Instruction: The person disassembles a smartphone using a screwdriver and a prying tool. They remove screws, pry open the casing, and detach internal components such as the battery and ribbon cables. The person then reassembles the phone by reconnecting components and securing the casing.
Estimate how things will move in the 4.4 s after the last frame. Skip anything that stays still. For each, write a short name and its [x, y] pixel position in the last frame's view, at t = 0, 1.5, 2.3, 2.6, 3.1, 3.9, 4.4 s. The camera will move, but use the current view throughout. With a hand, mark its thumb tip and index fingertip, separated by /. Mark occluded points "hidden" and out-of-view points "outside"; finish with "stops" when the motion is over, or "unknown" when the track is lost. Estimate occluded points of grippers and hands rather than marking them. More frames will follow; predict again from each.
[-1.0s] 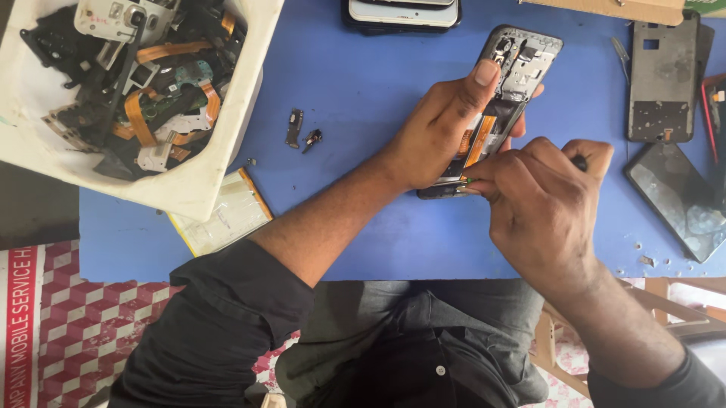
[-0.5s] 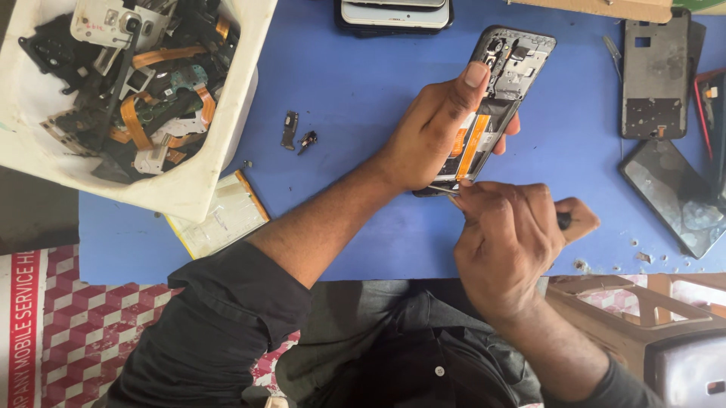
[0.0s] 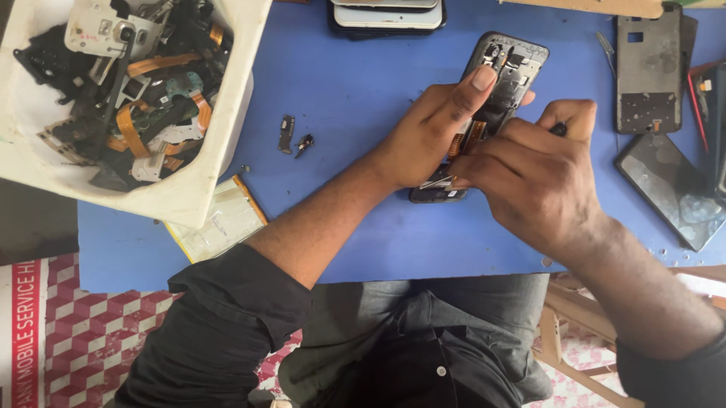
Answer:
small screwdriver with green collar: [451, 180] hidden [451, 194] [450, 205] [456, 204] [446, 181] [452, 171]
left hand: [480, 76]/[521, 111] [505, 67]/[529, 99] [498, 80]/[522, 95] [508, 88]/[522, 100] [513, 127]/[536, 116] [498, 88]/[530, 110] [516, 86]/[515, 102]
right hand: [458, 162]/[462, 177] [497, 197]/[471, 171] [496, 210]/[480, 186] [490, 246]/[473, 194] [491, 233]/[470, 204] [477, 170]/[468, 170] [469, 155]/[472, 173]

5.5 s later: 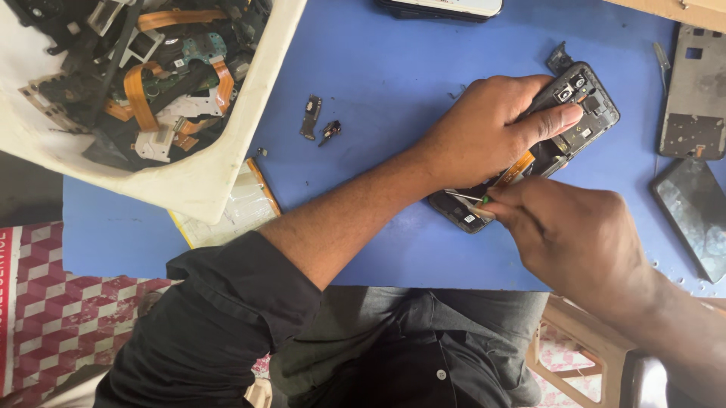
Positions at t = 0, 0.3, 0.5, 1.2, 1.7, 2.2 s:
right hand: [490, 212]/[502, 204] [492, 212]/[507, 207] [482, 211]/[500, 207] [483, 231]/[505, 224] [484, 209]/[505, 206] [478, 209]/[504, 207]

